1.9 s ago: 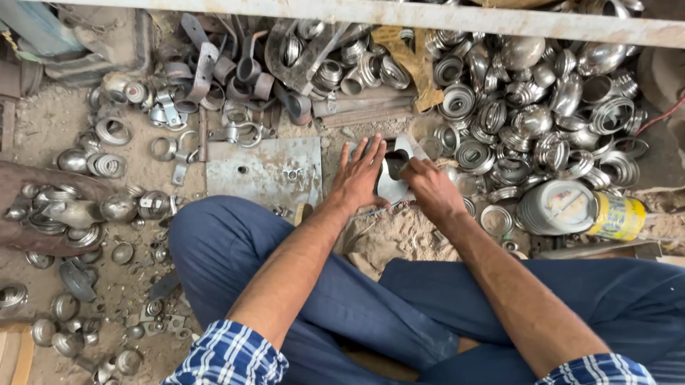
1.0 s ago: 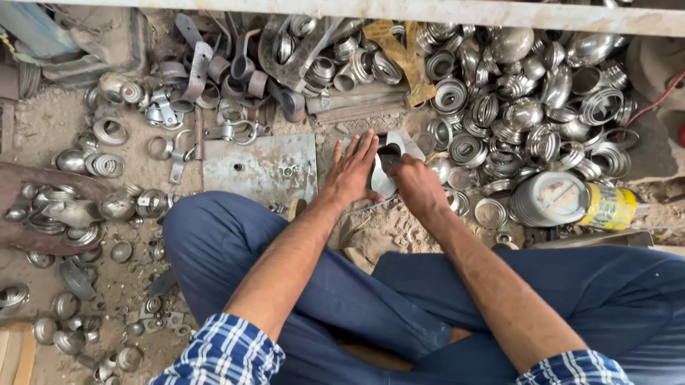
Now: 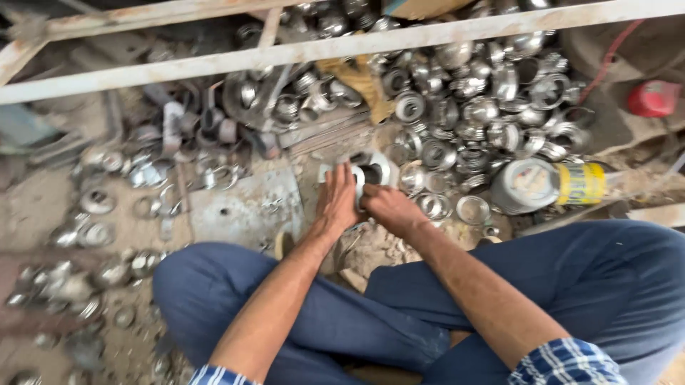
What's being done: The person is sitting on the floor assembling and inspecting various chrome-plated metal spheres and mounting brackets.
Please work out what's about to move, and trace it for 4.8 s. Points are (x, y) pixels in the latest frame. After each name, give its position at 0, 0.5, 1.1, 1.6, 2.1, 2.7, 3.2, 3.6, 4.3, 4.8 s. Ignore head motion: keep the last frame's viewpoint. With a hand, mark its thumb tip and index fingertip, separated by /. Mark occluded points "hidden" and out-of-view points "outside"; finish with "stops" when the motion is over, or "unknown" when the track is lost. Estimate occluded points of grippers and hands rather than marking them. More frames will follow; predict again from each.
worn beige sandpaper piece: hidden hidden (372, 179) (386, 170) (385, 163) (382, 163) (379, 161) (382, 161) (379, 173) (378, 165)
right hand: (371, 207)/(366, 206) (380, 203)/(371, 201) (384, 197)/(370, 195) (386, 178)/(381, 176) (397, 174)/(385, 169) (384, 176)/(381, 172) (386, 177)/(377, 169) (385, 178)/(376, 171) (386, 188)/(379, 189) (381, 171)/(379, 171)

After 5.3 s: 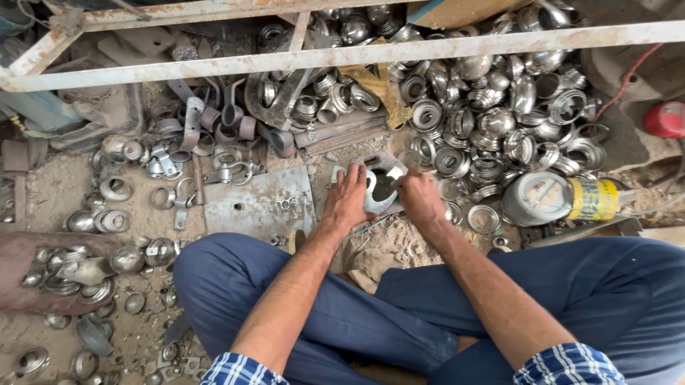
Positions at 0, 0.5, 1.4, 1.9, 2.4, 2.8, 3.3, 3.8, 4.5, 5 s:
curved silver metal piece with S-shaped cutout: (377, 192) (375, 191) (377, 189) (382, 193) (375, 193) (362, 183) (358, 181) (361, 187) (363, 177) (370, 189)
worn beige sandpaper piece: (396, 174) (395, 178) (399, 179) (403, 170) (395, 180) (394, 164) (384, 171) hidden hidden (416, 155)
left hand: (375, 222)/(360, 165) (373, 224)/(361, 164) (375, 222)/(362, 162) (376, 224)/(365, 166) (374, 225)/(364, 165) (356, 214)/(356, 169) (367, 209)/(343, 170) (354, 211)/(363, 164) (358, 209)/(359, 177) (361, 227)/(347, 159)
right hand: (402, 187)/(396, 188) (396, 202)/(391, 202) (410, 199)/(399, 200) (407, 173)/(403, 168) (390, 198)/(386, 197) (386, 170)/(385, 161) (380, 180)/(380, 174) (394, 181)/(383, 166) (364, 207)/(357, 192) (417, 158)/(418, 143)

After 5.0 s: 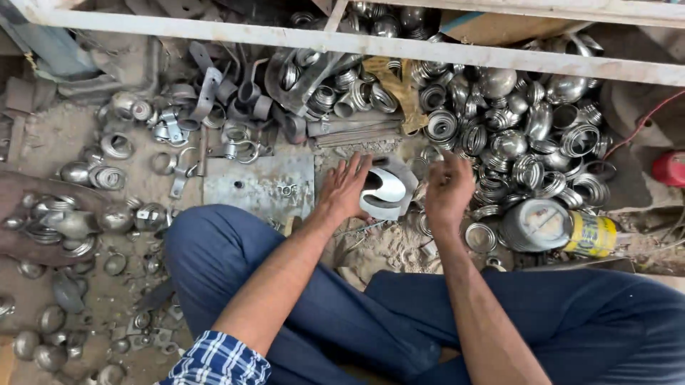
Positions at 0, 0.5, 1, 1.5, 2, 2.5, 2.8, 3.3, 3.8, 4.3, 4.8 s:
curved silver metal piece with S-shaped cutout: (383, 188) (379, 190) (383, 187) (382, 180) (387, 182) (383, 186) (389, 180) (388, 188) (394, 178) (379, 187) (382, 182)
worn beige sandpaper piece: (439, 163) (386, 192) (375, 193) (377, 191) (382, 192) (402, 174) (388, 190) (410, 173) (384, 195) (406, 170) (417, 194)
left hand: (367, 224)/(366, 154) (371, 222)/(361, 163) (368, 212)/(361, 169) (375, 220)/(362, 163) (369, 211)/(367, 163) (378, 219)/(370, 162) (377, 216)/(374, 160) (378, 219)/(373, 163) (362, 197)/(376, 161) (368, 191)/(368, 177) (366, 190)/(367, 182)
right hand: (440, 165)/(444, 151) (390, 197)/(382, 192) (375, 209)/(369, 202) (386, 197)/(372, 192) (390, 201)/(381, 193) (402, 179)/(395, 173) (399, 200)/(386, 187) (408, 182)/(404, 175) (393, 207)/(378, 198) (396, 175)/(392, 165) (390, 193)/(382, 183)

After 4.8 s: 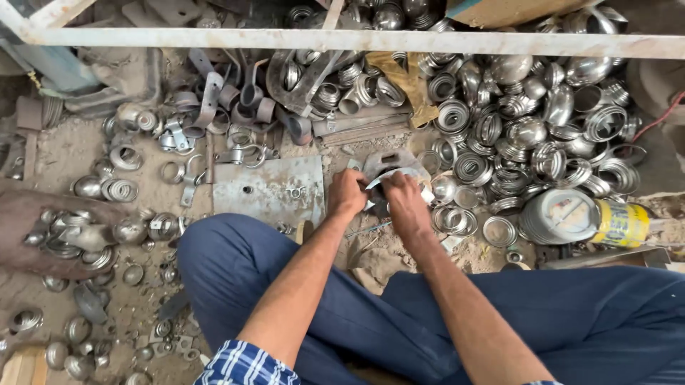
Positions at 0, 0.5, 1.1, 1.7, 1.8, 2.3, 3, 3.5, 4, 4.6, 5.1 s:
worn beige sandpaper piece: (424, 194) (428, 193) (423, 182) (416, 167) (428, 163) (428, 167) (415, 182) (417, 183) (413, 185) (472, 172) (472, 172)
left hand: (372, 190)/(372, 182) (372, 187)/(371, 179) (374, 192)/(370, 184) (373, 195)/(368, 187) (375, 193)/(369, 186) (362, 192)/(360, 180) (359, 190)/(360, 169) (360, 177)/(361, 174) (360, 184)/(362, 171) (365, 185)/(356, 164) (367, 181)/(358, 170)
right hand: (395, 193)/(386, 183) (402, 189)/(395, 178) (386, 190)/(380, 173) (409, 195)/(402, 171) (411, 199)/(412, 177) (422, 181)/(422, 174) (412, 195)/(404, 193) (416, 193)/(406, 190) (401, 214)/(390, 211) (368, 262)/(364, 242) (375, 249)/(381, 240)

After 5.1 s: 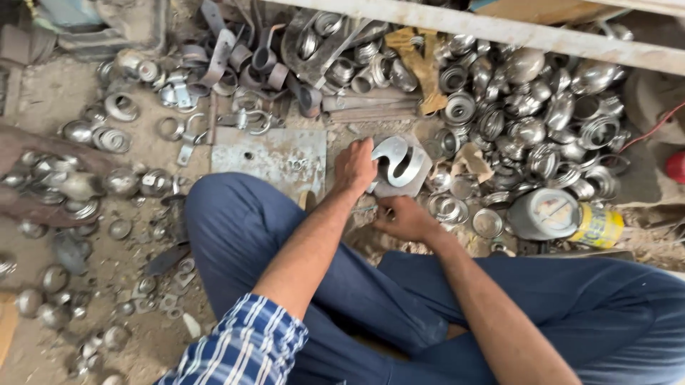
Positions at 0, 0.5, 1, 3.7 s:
folded tan sandpaper piece: (383, 217) (433, 165) (455, 149) (423, 169)
left hand: (374, 161)/(366, 149) (410, 150)/(417, 164) (392, 150)/(390, 137) (359, 4)/outside
right hand: (378, 225)/(384, 218) (439, 165)/(436, 157) (455, 152)/(456, 148) (417, 204)/(413, 183)

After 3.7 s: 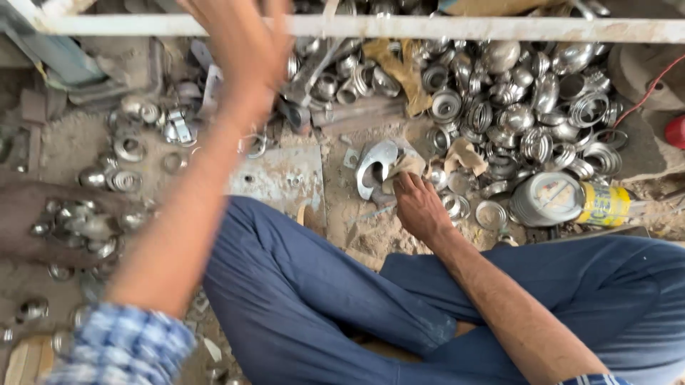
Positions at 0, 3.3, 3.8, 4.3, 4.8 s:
right hand: (405, 198)/(400, 178) (412, 189)/(398, 176) (411, 191)/(399, 179) (413, 187)/(406, 174) (406, 203)/(403, 170)

